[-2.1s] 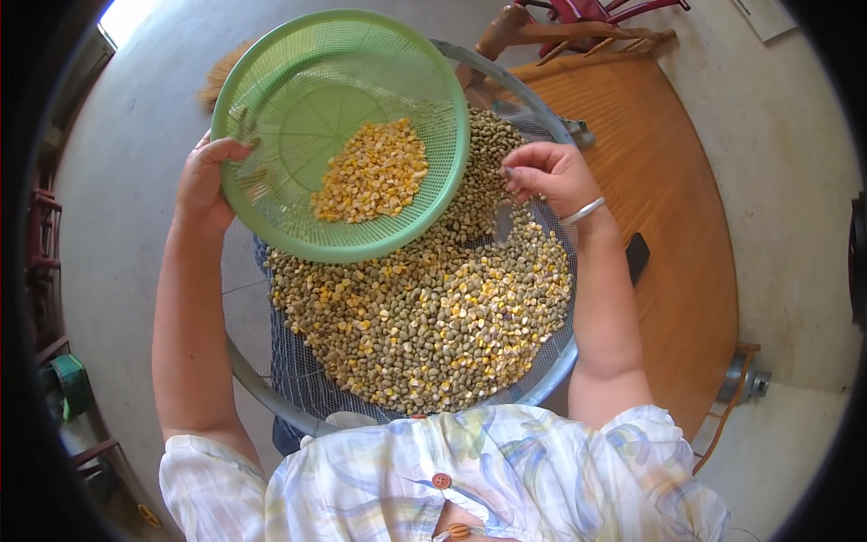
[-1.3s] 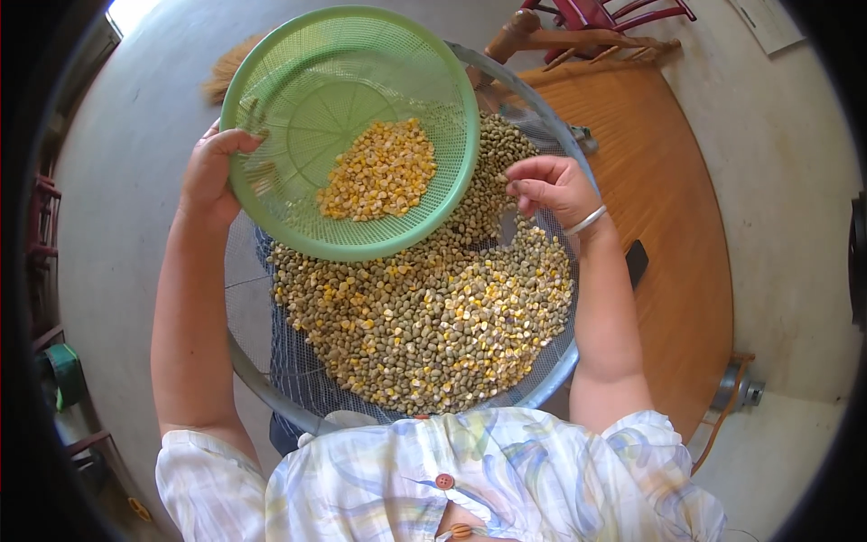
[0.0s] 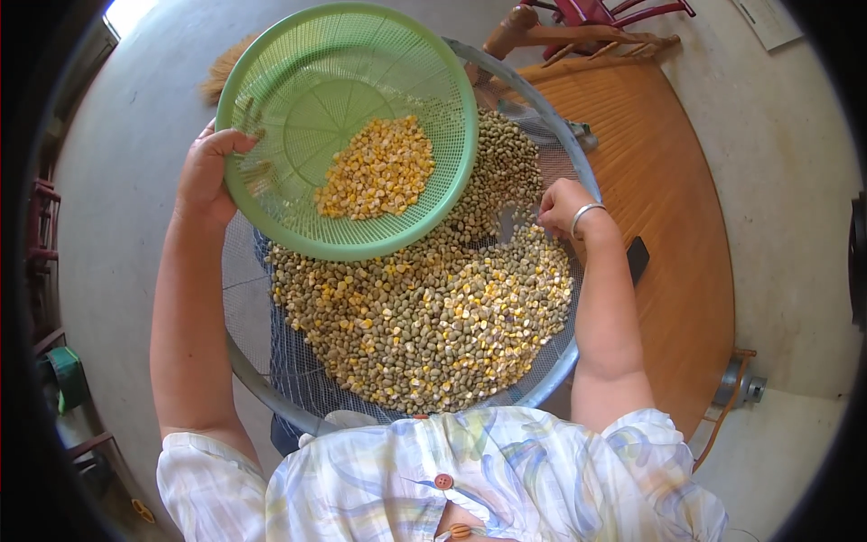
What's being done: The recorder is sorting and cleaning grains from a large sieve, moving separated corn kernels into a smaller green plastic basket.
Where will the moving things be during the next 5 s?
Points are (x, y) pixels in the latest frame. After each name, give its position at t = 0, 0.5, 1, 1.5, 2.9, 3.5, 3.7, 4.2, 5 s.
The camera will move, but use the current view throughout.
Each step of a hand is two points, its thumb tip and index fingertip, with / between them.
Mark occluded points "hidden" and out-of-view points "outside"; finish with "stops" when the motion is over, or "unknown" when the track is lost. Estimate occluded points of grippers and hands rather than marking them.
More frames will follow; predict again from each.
right hand: (542, 217)/(544, 216) (533, 211)/(534, 210) (530, 202)/(528, 202) (537, 219)/(536, 218) (531, 217)/(533, 216) (541, 224)/(540, 216) (538, 225)/(536, 218) (517, 203)/(513, 199) (546, 227)/(553, 226)

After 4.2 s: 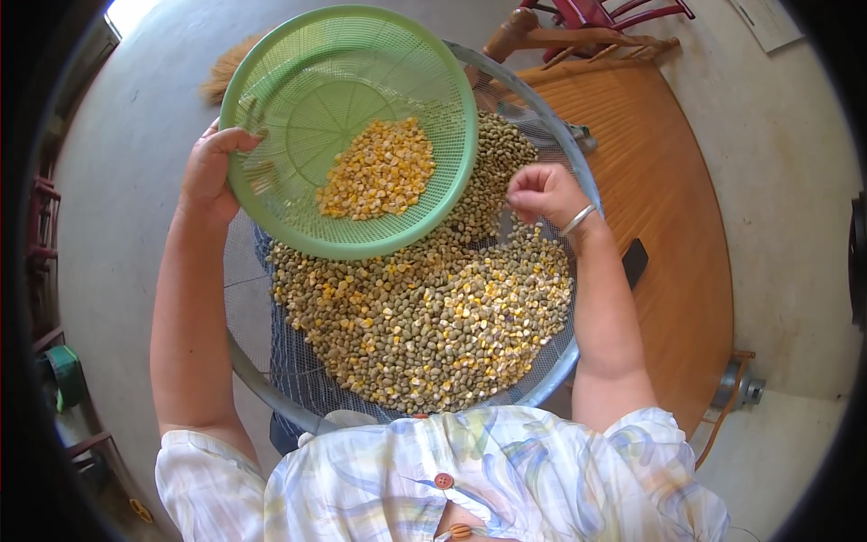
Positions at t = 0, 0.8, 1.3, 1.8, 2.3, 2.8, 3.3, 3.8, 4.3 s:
right hand: (516, 206)/(512, 202) (545, 230)/(552, 229) (550, 223)/(548, 222) (523, 204)/(523, 205) (520, 196)/(521, 199) (542, 228)/(543, 226) (521, 215)/(521, 209) (520, 184)/(516, 179) (540, 234)/(542, 237)

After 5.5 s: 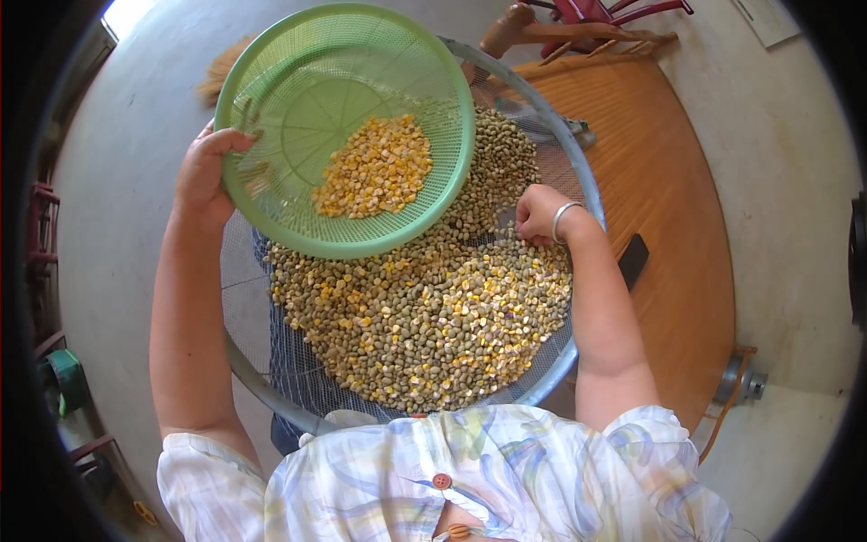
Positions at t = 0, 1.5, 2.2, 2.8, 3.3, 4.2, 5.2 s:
right hand: (525, 233)/(528, 232) (520, 224)/(526, 215) (523, 200)/(528, 206) (527, 215)/(528, 216) (530, 225)/(534, 223) (522, 185)/(521, 186) (513, 210)/(509, 205)

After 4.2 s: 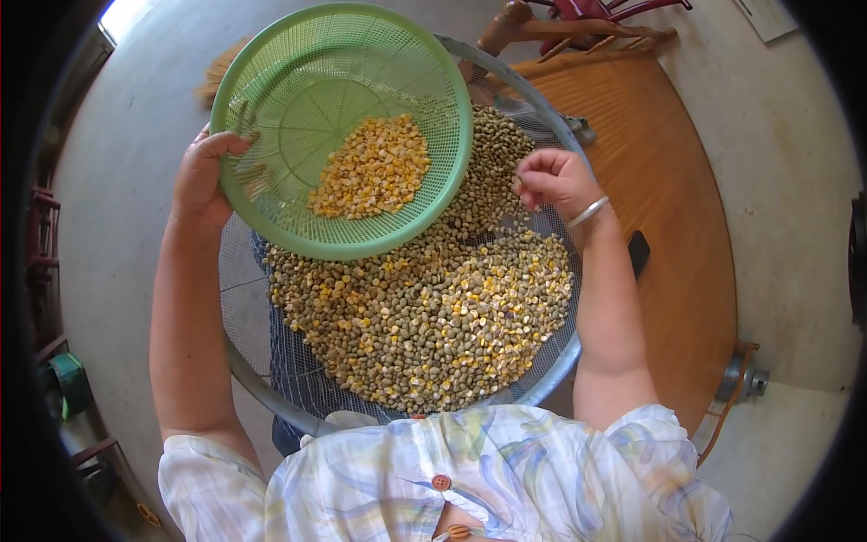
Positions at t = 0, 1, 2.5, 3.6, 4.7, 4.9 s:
right hand: (522, 183)/(521, 184) (514, 209)/(510, 203) (479, 176)/(478, 167) (487, 200)/(478, 192) (537, 223)/(541, 225) (535, 219)/(541, 222)

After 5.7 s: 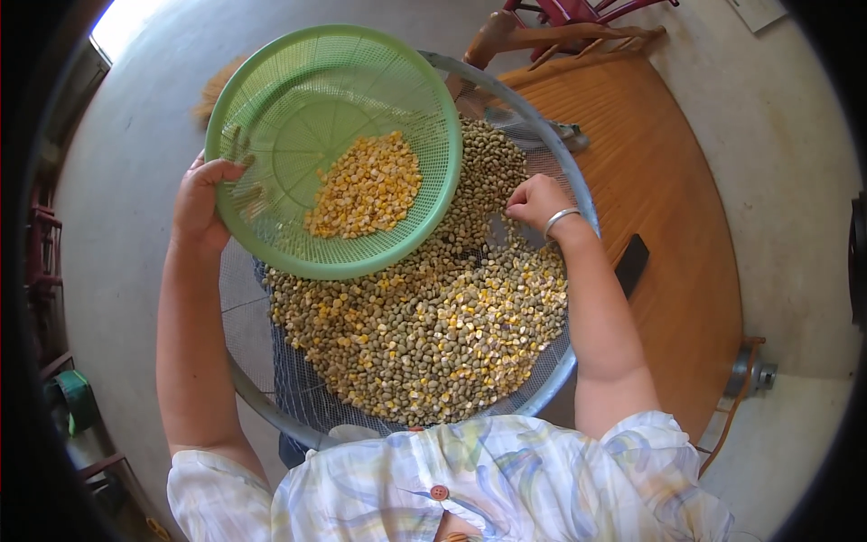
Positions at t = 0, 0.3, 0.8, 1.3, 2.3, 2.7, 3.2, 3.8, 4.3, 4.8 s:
right hand: (509, 214)/(511, 210) (511, 212)/(513, 209) (504, 208)/(503, 203) (528, 224)/(522, 223) (515, 206)/(507, 202) (525, 211)/(522, 210) (534, 229)/(536, 230) (524, 219)/(524, 219) (526, 237)/(525, 236) (525, 239)/(527, 236)

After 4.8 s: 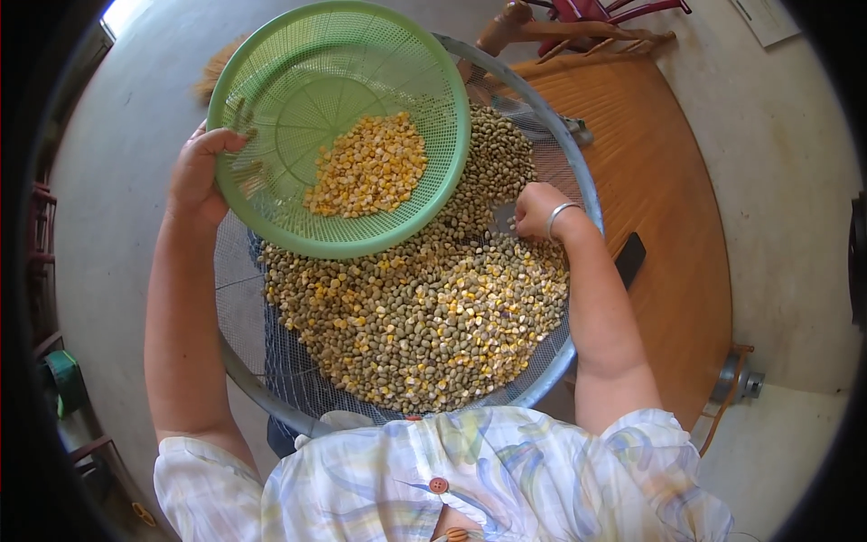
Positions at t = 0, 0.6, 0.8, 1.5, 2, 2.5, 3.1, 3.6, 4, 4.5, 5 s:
right hand: (525, 228)/(527, 226) (550, 223)/(545, 219) (555, 226)/(549, 226) (502, 231)/(494, 227) (516, 227)/(513, 220) (510, 199)/(505, 197) (520, 240)/(524, 240) (522, 234)/(525, 234) (519, 233)/(523, 232) (497, 211)/(490, 205) (484, 237)/(482, 233)

